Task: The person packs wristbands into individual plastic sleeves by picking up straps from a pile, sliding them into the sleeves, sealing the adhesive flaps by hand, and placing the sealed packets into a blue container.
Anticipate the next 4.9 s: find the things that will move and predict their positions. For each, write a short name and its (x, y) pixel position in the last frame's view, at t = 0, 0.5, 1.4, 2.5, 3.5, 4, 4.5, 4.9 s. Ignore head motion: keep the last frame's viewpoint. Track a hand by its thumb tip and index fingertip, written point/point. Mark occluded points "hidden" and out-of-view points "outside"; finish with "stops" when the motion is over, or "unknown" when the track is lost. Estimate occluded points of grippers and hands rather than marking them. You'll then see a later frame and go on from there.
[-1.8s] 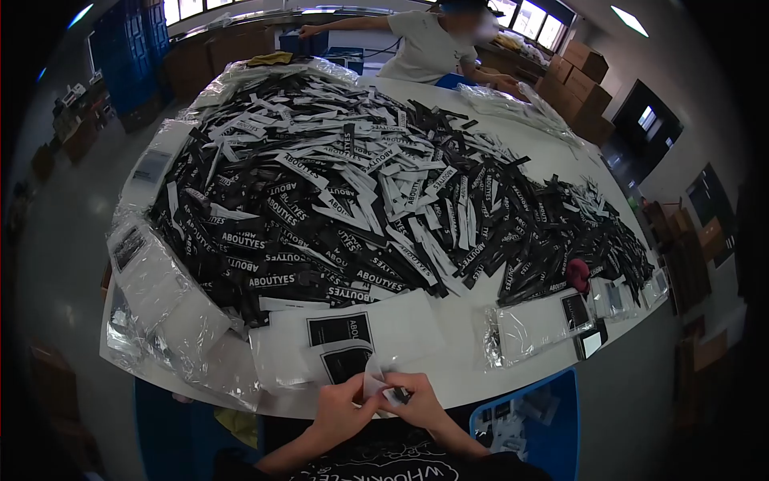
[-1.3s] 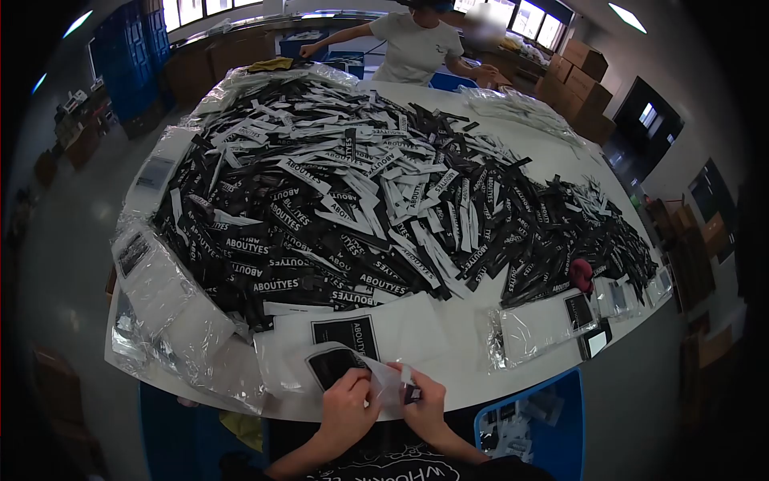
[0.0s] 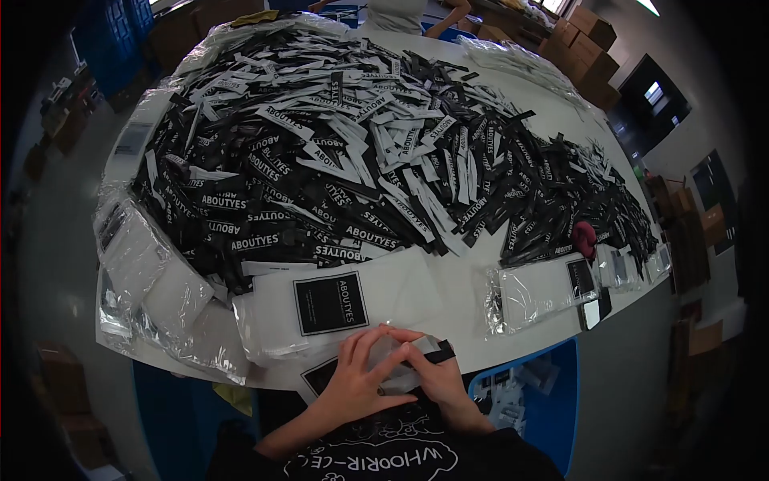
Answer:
frosted plastic sleeve with black label: (367, 370) (365, 386) (370, 379) hidden hidden hidden hidden hidden
black and white wristband straps: (423, 358) (377, 383) hidden hidden hidden hidden hidden hidden
black and white wristband straps: hidden hidden hidden hidden (488, 323) (404, 365) (409, 359) (470, 363)
left hand: (409, 392)/(410, 348) (364, 369)/(366, 366) (372, 375)/(375, 364) (372, 333)/(362, 309) (375, 334)/(363, 310) (375, 333)/(364, 310) (358, 326)/(352, 309) (361, 330)/(358, 315)
right hand: (407, 346)/(393, 334) (409, 371)/(400, 359) (379, 382)/(371, 375) (438, 266)/(443, 246) (488, 307)/(491, 311) (400, 375)/(404, 343) (403, 359)/(402, 337) (456, 343)/(466, 343)

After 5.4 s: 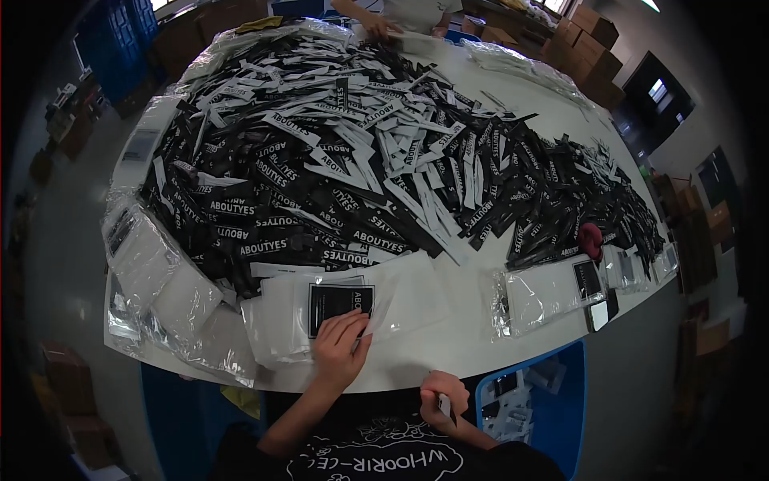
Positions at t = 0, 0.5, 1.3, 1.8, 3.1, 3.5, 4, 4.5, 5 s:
frosted plastic sleeve with black label: (361, 310) (366, 337) (336, 342) (336, 348) (354, 362) (352, 370) (352, 393) (350, 389) (366, 370)
black and white wristband straps: (447, 406) (451, 355) (383, 372) (386, 376) (413, 347) (378, 360) (360, 391) hidden hidden
left hand: (368, 334)/(366, 322) (374, 372)/(386, 355) (358, 368)/(357, 351) (380, 367)/(376, 353) (404, 373)/(386, 319) (349, 350)/(347, 346) (351, 367)/(352, 363) (357, 377)/(342, 368) (362, 362)/(364, 357)
right hand: (412, 383)/(416, 382) (426, 350)/(420, 358) (366, 376)/(363, 341) (383, 368)/(378, 334) (407, 337)/(395, 330) (413, 353)/(407, 338) (405, 382)/(394, 391) (377, 371)/(365, 375) (377, 369)/(371, 365)

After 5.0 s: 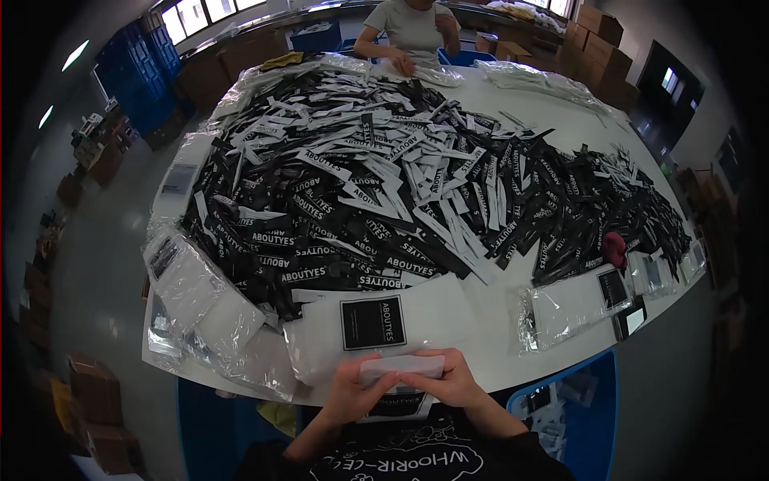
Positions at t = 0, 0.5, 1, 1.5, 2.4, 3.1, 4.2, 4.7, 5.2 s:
frosted plastic sleeve with black label: (398, 382) (484, 377) hidden hidden hidden hidden hidden hidden hidden
frosted plastic sleeve with black label: (388, 320) (388, 320) (388, 320) (385, 323) (382, 323) hidden (381, 347) (363, 366) (376, 377)
black and white wristband straps: hidden hidden hidden (446, 226) (511, 340) (506, 381) (431, 379) (413, 388) (460, 376)
left hand: (394, 375)/(396, 371) (438, 373)/(436, 365) (409, 357)/(406, 335) (405, 358)/(402, 337) (397, 347)/(395, 328) unknown
right hand: (408, 381)/(402, 377) (502, 368)/(499, 360) (467, 259)/(467, 247) (451, 218)/(457, 232) (519, 320)/(508, 332) (491, 362)/(487, 370) (413, 385)/(421, 380) (412, 381)/(400, 352) (426, 388)/(431, 376)

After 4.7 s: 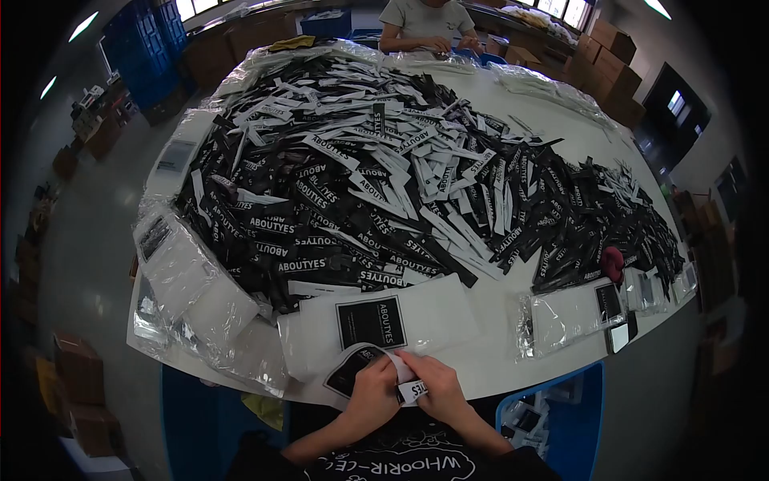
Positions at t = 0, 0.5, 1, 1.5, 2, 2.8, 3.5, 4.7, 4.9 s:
frosted plastic sleeve with black label: (367, 368) (381, 382) (392, 384) (392, 383) (398, 385) (392, 389) (393, 383) (519, 399) hidden
black and white wristband straps: (412, 391) (461, 381) (490, 374) (468, 397) (495, 363) (441, 354) hidden hidden hidden
left hand: (412, 383)/(409, 371) (428, 421)/(436, 408) (429, 398)/(418, 363) (426, 393)/(419, 361) (433, 399)/(425, 352) (397, 368)/(398, 344) (395, 379)/(392, 372) (432, 385)/(432, 379) (412, 357)/(411, 344)
right hand: (411, 383)/(401, 353) (426, 392)/(432, 380) (469, 365)/(471, 363) (449, 383)/(450, 388) (501, 369)/(486, 355) (434, 361)/(432, 338) (421, 380)/(412, 378) (529, 394)/(528, 388) (537, 394)/(540, 376)

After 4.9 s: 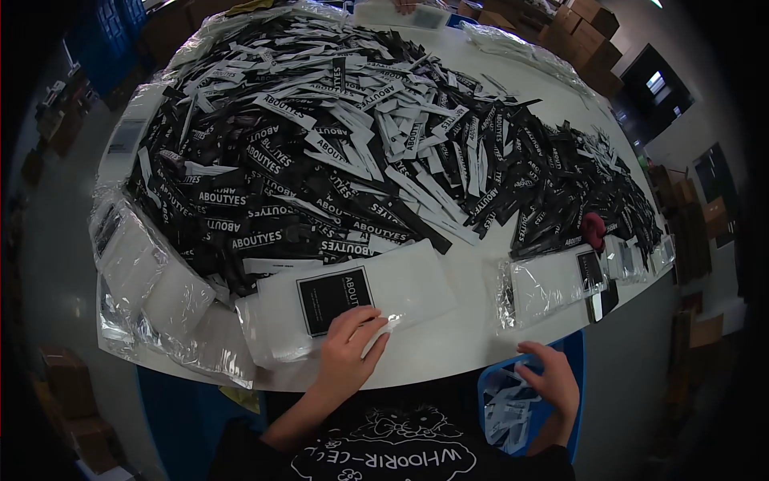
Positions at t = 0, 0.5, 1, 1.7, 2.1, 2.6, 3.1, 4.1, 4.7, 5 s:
frosted plastic sleeve with black label: (352, 297) (352, 297) (352, 297) (352, 297) (356, 302) (355, 302) (355, 316) (336, 349) (349, 342) (366, 368)
black and white wristband straps: hidden hidden hidden (466, 208) (499, 332) (488, 356) (426, 359) (375, 370) (426, 345) (454, 353)
left hand: (385, 337)/(383, 322) (381, 327)/(378, 307) (385, 325)/(382, 308) (385, 328)/(372, 293) (376, 329)/(375, 298) (373, 331)/(377, 301) (361, 347)/(363, 317) (374, 363)/(368, 347) (370, 359)/(354, 348) (426, 390)/(404, 333)
right hand: (522, 369)/(525, 350) (469, 450)/(487, 450) (379, 287)/(365, 274) (449, 224)/(445, 205) (500, 310)/(503, 304) (450, 342)/(454, 330) (406, 354)/(407, 351) (377, 377)/(369, 339) (402, 358)/(400, 340) (412, 361)/(418, 353)

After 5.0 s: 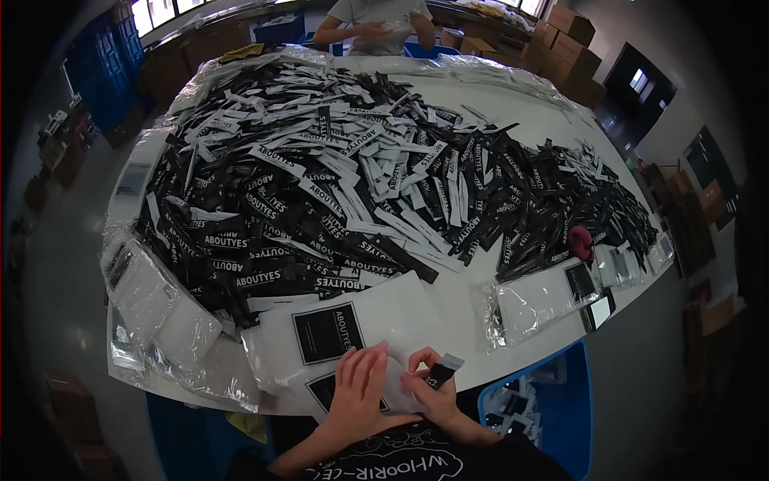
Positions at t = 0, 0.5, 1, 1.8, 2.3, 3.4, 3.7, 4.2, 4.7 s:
frosted plastic sleeve with black label: (358, 387) (355, 388) (358, 404) (364, 380) (377, 396) hidden hidden hidden hidden
black and white wristband straps: (440, 372) (466, 357) (410, 371) (369, 383) hidden hidden hidden hidden hidden
frosted plastic sleeve with black label: (344, 328) (344, 328) (344, 328) (344, 328) (344, 328) (344, 328) (337, 330) (340, 329) (350, 345)
black and white wristband straps: hidden hidden hidden hidden hidden (422, 232) (434, 246) (448, 368) (447, 370)
left hand: (416, 407)/(388, 354) (398, 398)/(374, 343) (371, 386)/(369, 370) (356, 375)/(352, 376) (371, 384)/(373, 379) (371, 355)/(361, 334) (348, 353)/(342, 332) (344, 355)/(336, 339) (361, 378)/(362, 357)
right hand: (401, 380)/(407, 373) (487, 344)/(473, 338) (425, 354)/(401, 335) (400, 371)/(386, 366) (397, 384)/(390, 375) (415, 243)/(421, 234) (421, 239)/(430, 241) (454, 354)/(450, 367) (426, 365)/(426, 377)

